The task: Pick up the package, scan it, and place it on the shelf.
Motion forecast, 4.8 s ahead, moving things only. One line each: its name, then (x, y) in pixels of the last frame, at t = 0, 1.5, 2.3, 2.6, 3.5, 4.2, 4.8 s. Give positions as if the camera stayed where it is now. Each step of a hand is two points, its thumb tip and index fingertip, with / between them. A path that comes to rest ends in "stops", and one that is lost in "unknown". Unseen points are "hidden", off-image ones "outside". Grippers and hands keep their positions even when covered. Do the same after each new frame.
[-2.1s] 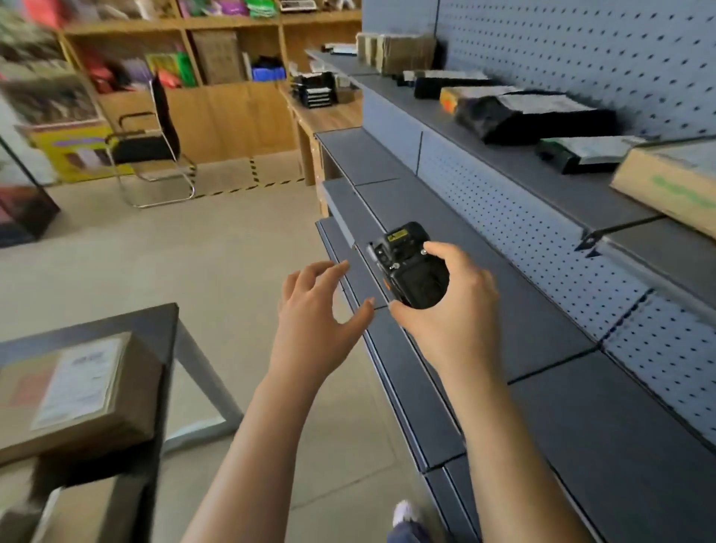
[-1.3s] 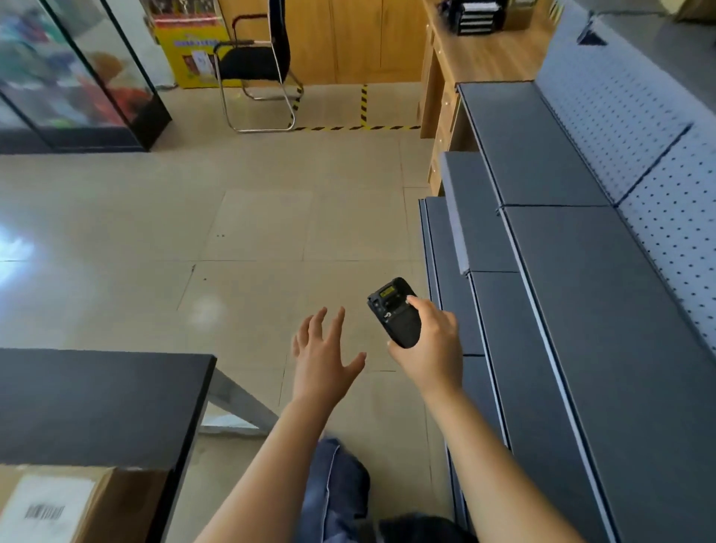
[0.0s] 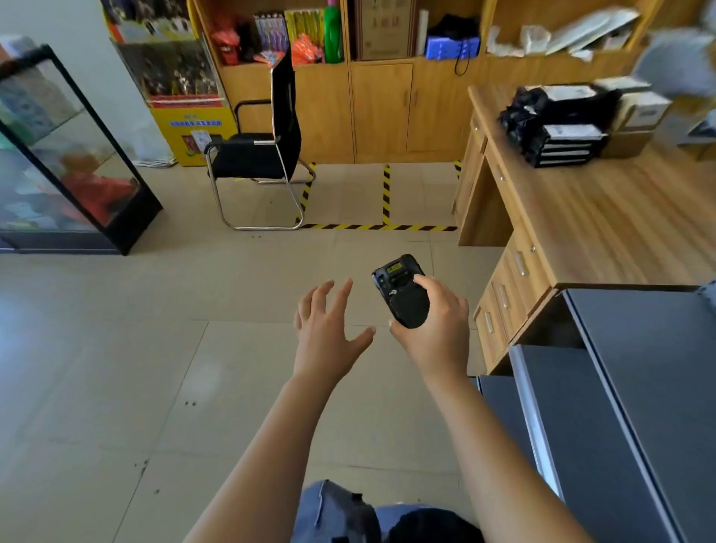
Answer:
black handheld scanner: (402, 291) (567, 87) (594, 92) (598, 73) (589, 68) (589, 87) (511, 168)
black plastic mailer with white label: (565, 101) (565, 101) (563, 100) (560, 83) (560, 75) (571, 91) (520, 165)
left hand: (373, 323)/(345, 276) (542, 93)/(544, 71) (563, 106)/(576, 91) (559, 95)/(583, 72) (542, 94)/(575, 72) (567, 100)/(597, 77) (502, 176)/(551, 160)
right hand: (392, 321)/(419, 278) (552, 99)/(579, 82) (575, 103)/(606, 88) (582, 88)/(611, 65) (595, 74)/(598, 56) (570, 95)/(603, 82) (489, 173)/(518, 168)

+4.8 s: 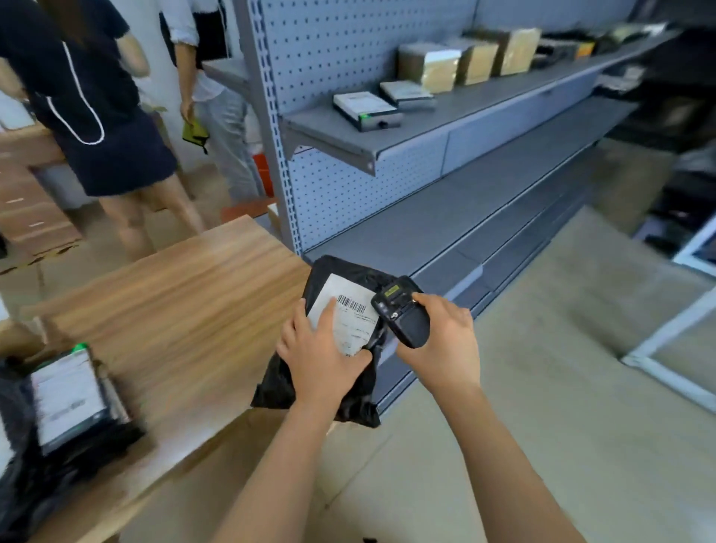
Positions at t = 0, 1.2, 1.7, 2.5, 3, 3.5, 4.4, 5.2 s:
black handheld scanner: (402, 311) (663, 221) (667, 199) (699, 160) (694, 126) (701, 113) outside (677, 15)
black plastic mailer with white label: (332, 339) (595, 220) (608, 200) (651, 164) (652, 130) (664, 117) (688, 48) (657, 26)
left hand: (367, 348)/(332, 298) (618, 232)/(608, 199) (631, 209)/(621, 182) (669, 168)/(659, 149) (668, 134)/(662, 117) (679, 120)/(671, 104) (702, 49)/(694, 34) (670, 21)/(659, 12)
right hand: (406, 342)/(414, 294) (655, 239)/(679, 214) (659, 212)/(681, 193) (693, 169)/(708, 156) (686, 134)/(703, 123) (694, 121)/(709, 110) (713, 53)/outside (674, 24)/(679, 10)

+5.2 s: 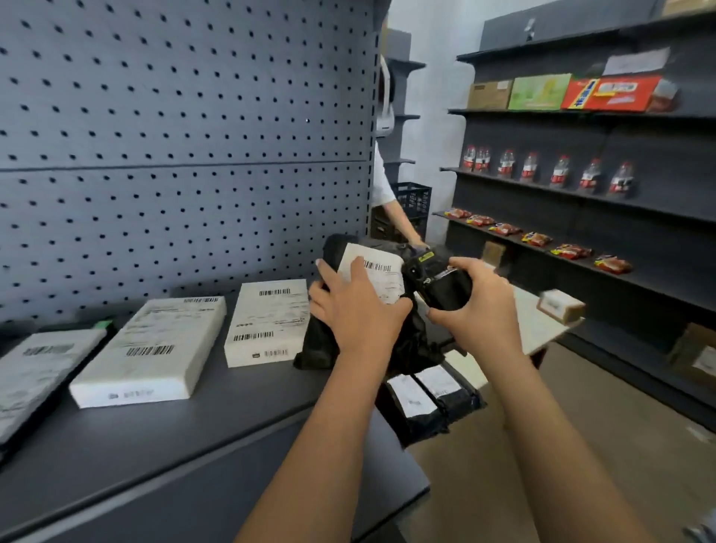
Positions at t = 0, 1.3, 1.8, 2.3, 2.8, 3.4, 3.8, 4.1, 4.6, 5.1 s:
black handheld scanner: (437, 280) (366, 266) outside hidden hidden hidden hidden hidden hidden hidden
black plastic mailer with white label: (367, 302) (344, 304) (344, 304) hidden hidden hidden hidden hidden hidden hidden
left hand: (403, 299)/(359, 258) (322, 298)/(274, 264) outside unknown
right hand: (426, 310)/(447, 262) (361, 305)/(370, 245) outside unknown

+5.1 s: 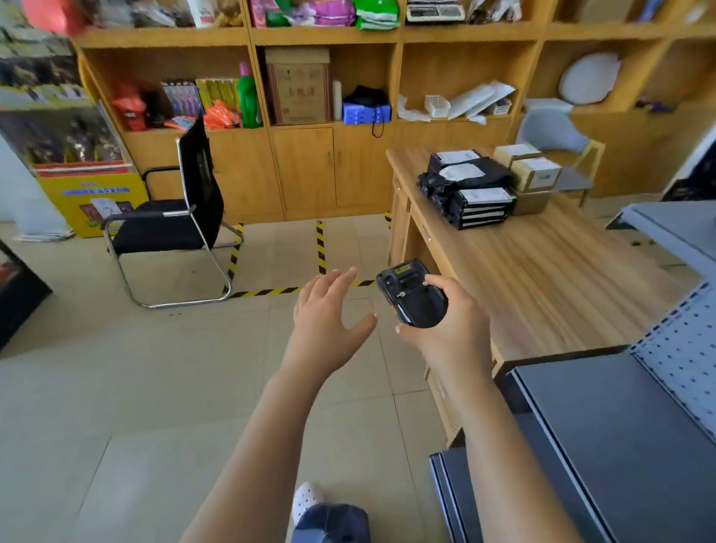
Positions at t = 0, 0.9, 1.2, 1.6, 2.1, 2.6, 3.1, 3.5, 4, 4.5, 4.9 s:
black handheld scanner: (413, 293) (442, 149) (470, 151) (493, 156) (490, 163) (493, 150) (497, 151) (509, 152) (524, 161) (487, 229) (440, 314)
black plastic mailer with crumpled label: (468, 176) (468, 176) (468, 176) (468, 176) (465, 177) (462, 146) (463, 145) (484, 150) (515, 152) (495, 217) (460, 289)
left hand: (376, 309)/(353, 264) (416, 153)/(410, 132) (441, 154)/(439, 137) (465, 162)/(468, 148) (472, 182)/(476, 163) (463, 166)/(482, 133) (459, 170)/(482, 134) (472, 172)/(502, 140) (501, 172)/(537, 142) (489, 221)/(530, 206) (448, 297)/(502, 281)
right hand: (394, 329)/(423, 277) (429, 163)/(452, 143) (458, 162)/(479, 145) (479, 165)/(504, 152) (474, 169)/(499, 162) (495, 163)/(499, 140) (509, 155)/(504, 136) (519, 157)/(517, 141) (520, 172)/(539, 148) (467, 233)/(503, 228) (413, 313)/(450, 321)

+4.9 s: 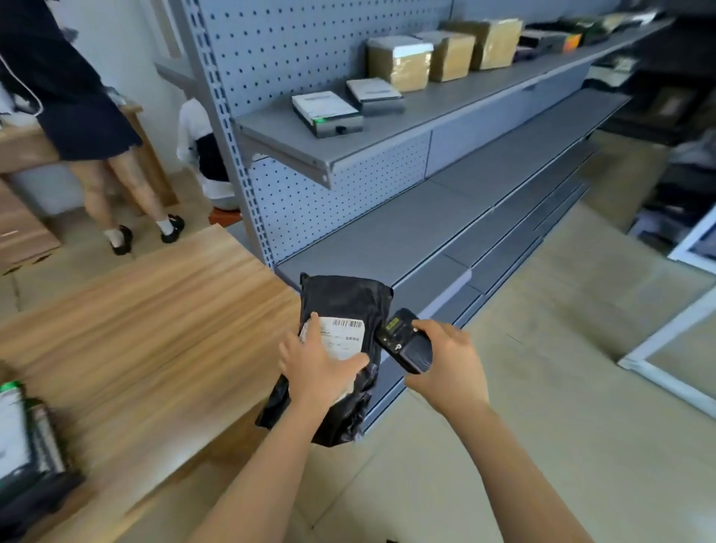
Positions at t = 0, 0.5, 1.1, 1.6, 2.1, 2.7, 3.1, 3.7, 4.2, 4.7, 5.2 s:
black handheld scanner: (406, 340) (422, 286) (362, 242) (389, 261) (367, 392) outside outside outside outside outside outside
black plastic mailer with crumpled label: (332, 353) (369, 304) (330, 270) stops
left hand: (364, 353)/(311, 310) (396, 298)/(345, 276) (344, 251)/(309, 259) (393, 280)/(355, 283) (384, 435)/(336, 456) outside outside outside outside outside outside
right hand: (414, 374)/(415, 325) (434, 309)/(427, 271) (369, 258)/(360, 239) (404, 277)/(386, 248) (391, 411)/(355, 373) outside outside outside outside outside outside

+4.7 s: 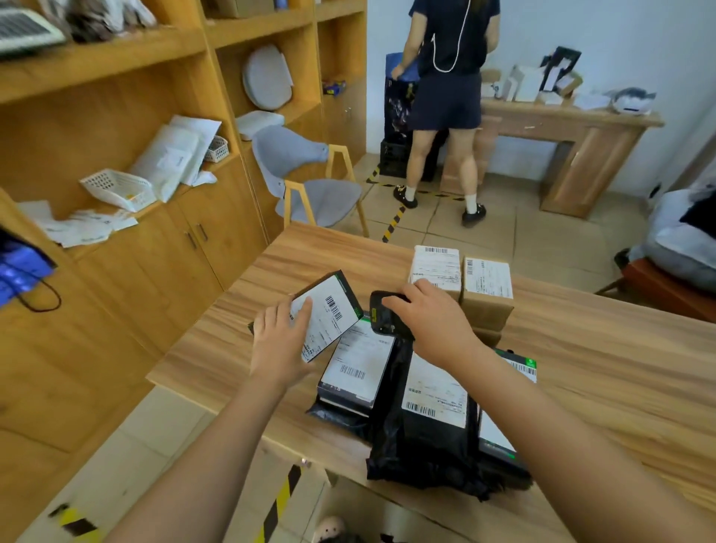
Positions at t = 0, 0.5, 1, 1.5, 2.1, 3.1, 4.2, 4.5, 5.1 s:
black handheld scanner: (390, 315) (380, 308) (521, 430) outside hidden outside outside outside (606, 451)
flat black box with white label: (317, 319) (308, 307) (443, 366) outside hidden outside outside hidden hidden
left hand: (319, 371)/(302, 300) (313, 359)/(296, 292) (445, 425)/(430, 337) outside unknown
right hand: (411, 323)/(384, 291) (396, 327)/(378, 276) (502, 466)/(548, 415) unknown

